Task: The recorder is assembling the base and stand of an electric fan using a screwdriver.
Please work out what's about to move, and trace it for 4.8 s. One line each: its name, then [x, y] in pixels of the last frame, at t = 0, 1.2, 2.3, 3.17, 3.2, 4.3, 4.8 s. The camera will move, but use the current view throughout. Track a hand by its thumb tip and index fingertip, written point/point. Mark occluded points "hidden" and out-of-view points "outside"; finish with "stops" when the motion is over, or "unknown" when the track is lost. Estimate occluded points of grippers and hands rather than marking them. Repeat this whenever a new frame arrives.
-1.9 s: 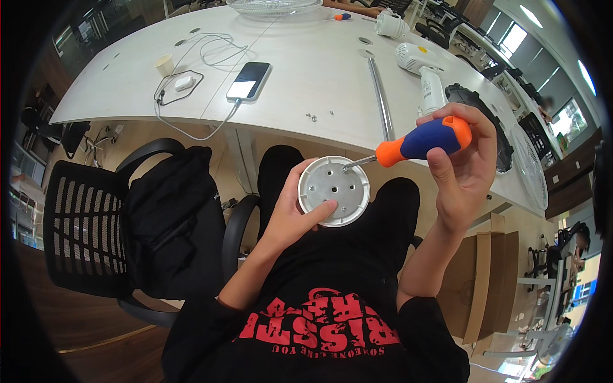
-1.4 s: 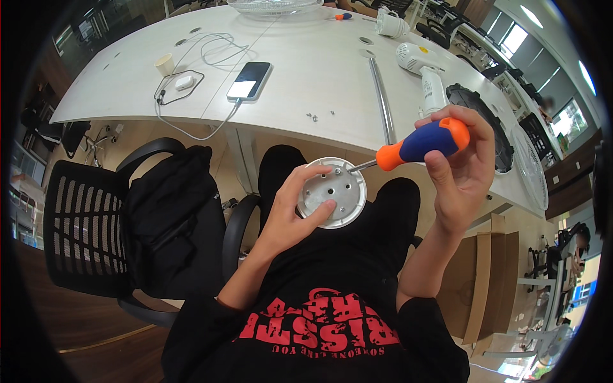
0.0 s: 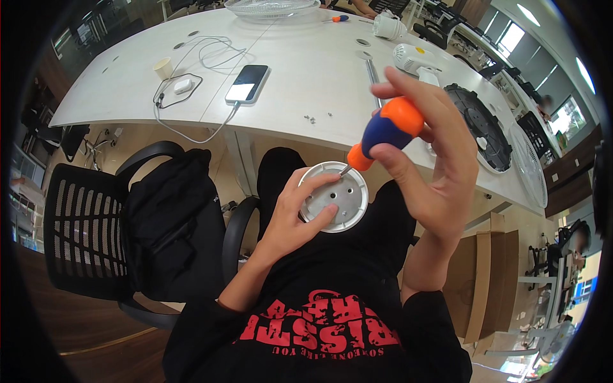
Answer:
orange and blue screwdriver: [380, 136] [369, 124] [366, 129] [376, 136] [372, 144] [374, 149] [373, 156]
right hand: [367, 151]/[390, 71] [359, 133]/[360, 84] [348, 142]/[358, 108] [374, 133]/[366, 100] [376, 135]/[365, 103] [342, 155]/[353, 121] [342, 168]/[356, 136]

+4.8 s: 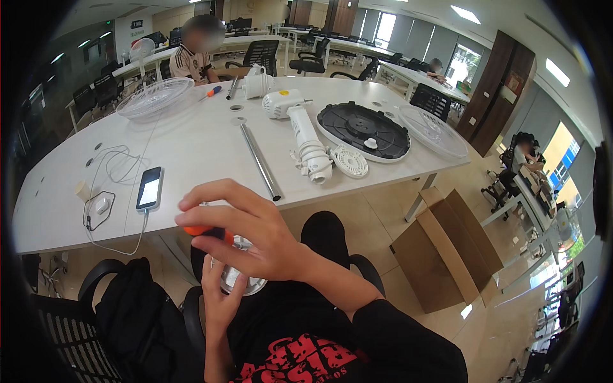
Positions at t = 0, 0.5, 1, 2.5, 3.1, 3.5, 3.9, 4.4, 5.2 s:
orange and blue screwdriver: [211, 232] [219, 235] [221, 236] [209, 225] [210, 224] [213, 218] [216, 221] [208, 229] [217, 221]
right hand: [197, 248]/[187, 227] [204, 251]/[195, 231] [203, 248]/[196, 226] [215, 232]/[194, 205] [216, 235]/[197, 205] [211, 229]/[201, 196] [208, 234]/[203, 209] [207, 250]/[196, 218] [206, 241]/[202, 205]

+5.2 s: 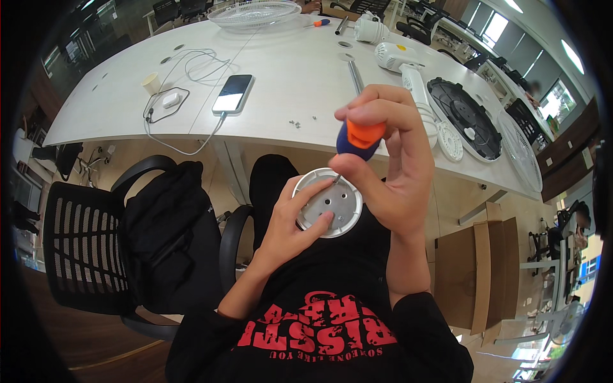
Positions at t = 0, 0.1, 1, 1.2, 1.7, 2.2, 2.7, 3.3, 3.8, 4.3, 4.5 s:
orange and blue screwdriver: [356, 142] [348, 144] [344, 153] [345, 160] [352, 146] [358, 145] [364, 155] [362, 154] [365, 162] [367, 155] [376, 159]
white fan stand column with round flange: [326, 202] [326, 201] [328, 203] [330, 206] [332, 208] [330, 208] [327, 206] [327, 205] [329, 208] [331, 208] [333, 213]
right hand: [327, 161]/[349, 115] [328, 162]/[344, 109] [337, 166]/[331, 127] [333, 181]/[332, 140] [341, 164]/[343, 107] [341, 169]/[349, 121] [354, 178]/[368, 123] [345, 181]/[357, 133] [348, 187]/[365, 136] [347, 179]/[362, 129] [354, 178]/[376, 130]

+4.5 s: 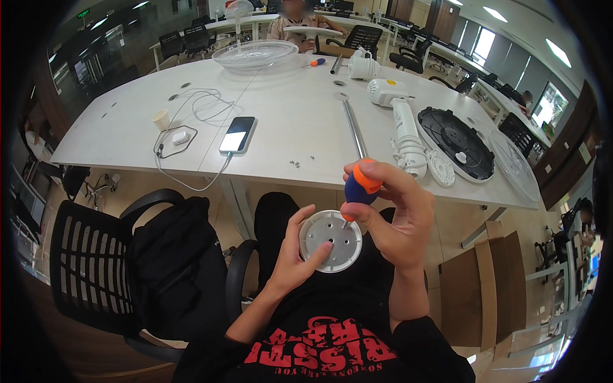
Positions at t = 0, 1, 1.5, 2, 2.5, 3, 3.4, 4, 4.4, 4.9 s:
orange and blue screwdriver: [359, 191] [328, 202] [321, 200] [294, 200] [302, 193] [342, 216] [341, 217] [321, 223] [329, 224] [330, 233]
white fan stand column with round flange: [330, 241] [329, 238] [327, 238] [326, 238] [324, 238] [320, 230] stops
left hand: [329, 246]/[309, 206] [327, 243]/[307, 199] [325, 243]/[307, 198] [324, 241]/[308, 201] [323, 239]/[304, 198] [316, 234]/[300, 196] stops
right hand: [342, 207]/[357, 166] [321, 224]/[345, 171] [315, 221]/[330, 169] [297, 221]/[283, 180] [295, 214]/[292, 171] [344, 234]/[361, 178] [344, 237]/[360, 182] [319, 258]/[326, 203] [314, 253]/[333, 203] [316, 261]/[328, 225]

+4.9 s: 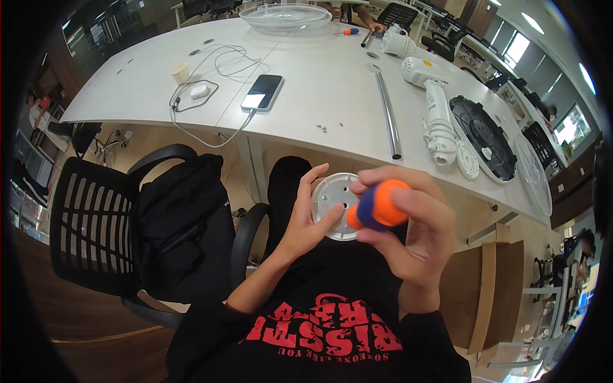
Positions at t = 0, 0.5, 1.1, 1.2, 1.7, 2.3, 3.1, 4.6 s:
orange and blue screwdriver: [374, 210] [407, 175] [395, 176] [390, 176] [381, 170] [358, 173] [407, 165] [406, 164]
white fan stand column with round flange: [343, 206] [347, 210] [356, 208] [355, 209] [356, 208] [356, 213] [355, 211] [352, 208]
left hand: [339, 208]/[324, 165] [336, 199]/[335, 170] [331, 192]/[346, 183] [330, 193]/[345, 184] [333, 195]/[347, 187] [335, 202]/[346, 196] [337, 197]/[343, 185] [334, 194]/[339, 184]
right hand: [350, 238]/[377, 200] [405, 195]/[454, 127] [382, 199]/[432, 134] [378, 197]/[426, 136] [365, 190]/[399, 135] [347, 197]/[352, 146] [392, 180]/[424, 132] [404, 179]/[416, 124]

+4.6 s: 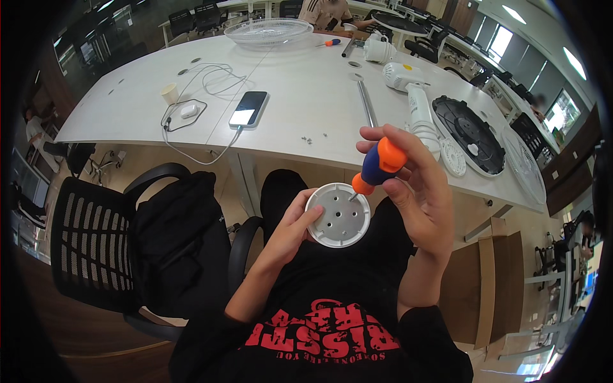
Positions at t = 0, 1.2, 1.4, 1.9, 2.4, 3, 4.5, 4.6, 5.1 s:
orange and blue screwdriver: [375, 168] [385, 183] [435, 177] [358, 142] [351, 136] stops
white fan stand column with round flange: [338, 214] [337, 219] [334, 220] [340, 226] [339, 225] [340, 227] [342, 243] [343, 253] [349, 278]
left hand: [319, 203]/[324, 193] [318, 204]/[325, 196] [320, 207]/[326, 193] [326, 218]/[333, 204] [326, 217]/[332, 203] [327, 218]/[333, 204] [319, 242]/[329, 215] [321, 253]/[331, 226] [330, 284]/[338, 258]
right hand: [376, 182]/[382, 130] [372, 202]/[400, 146] [417, 195]/[472, 159] [358, 155]/[369, 150] [349, 153]/[354, 146] [345, 147]/[354, 141] [338, 154]/[353, 138] [351, 167]/[364, 151] [463, 194]/[476, 184]

